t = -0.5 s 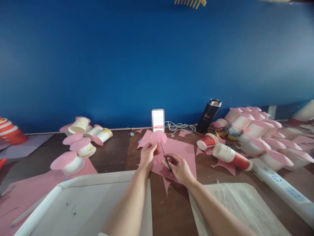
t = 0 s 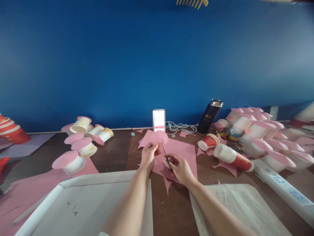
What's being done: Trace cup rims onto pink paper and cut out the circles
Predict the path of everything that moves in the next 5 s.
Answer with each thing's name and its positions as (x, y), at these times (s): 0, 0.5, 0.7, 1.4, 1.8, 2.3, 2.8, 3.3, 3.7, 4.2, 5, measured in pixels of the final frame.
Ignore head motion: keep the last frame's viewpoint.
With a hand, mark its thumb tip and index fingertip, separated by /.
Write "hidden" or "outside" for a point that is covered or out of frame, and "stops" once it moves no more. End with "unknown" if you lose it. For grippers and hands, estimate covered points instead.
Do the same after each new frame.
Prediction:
black-handled scissors: (167, 159) (167, 159) (168, 159) (169, 160) (178, 149) (180, 153) stops
pink paper circle: (159, 139) (160, 139) (160, 139) (156, 139) (161, 140) (167, 146) (169, 150) (169, 150) (165, 144) (176, 154) (176, 163)
left hand: (159, 143)/(157, 145) (160, 143)/(158, 146) (160, 143)/(158, 146) (156, 142)/(154, 144) (160, 143)/(158, 146) (167, 148)/(164, 152) (169, 153)/(166, 156) (168, 152)/(165, 155) (164, 147)/(162, 151) (172, 155)/(170, 155) (171, 159)/(170, 154)
right hand: (164, 161)/(164, 158) (164, 160)/(164, 158) (165, 160)/(164, 158) (166, 160)/(167, 157) (178, 154)/(179, 152) (185, 154)/(181, 150) (208, 144)/(205, 145) (196, 147)/(195, 146) (193, 147)/(190, 147) (191, 147)/(190, 147) (189, 147)/(189, 147)

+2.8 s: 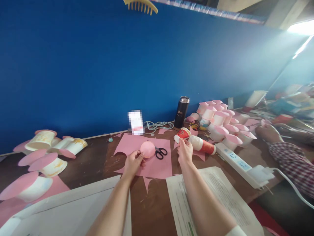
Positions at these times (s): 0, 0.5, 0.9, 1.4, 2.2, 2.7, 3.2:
pink paper circle: (148, 149) (148, 149) (143, 144) (154, 152) (155, 160) stops
left hand: (145, 152)/(144, 156) (145, 152)/(143, 155) (139, 148)/(139, 152) (147, 154)/(147, 154) (148, 158)/(148, 153) (140, 154)/(141, 152) (139, 155)/(140, 153)
right hand: (180, 137)/(178, 139) (171, 142)/(170, 141) (167, 143)/(166, 143) (165, 143)/(166, 142) (163, 143)/(165, 143) (173, 139)/(173, 139) (188, 136)/(187, 134)

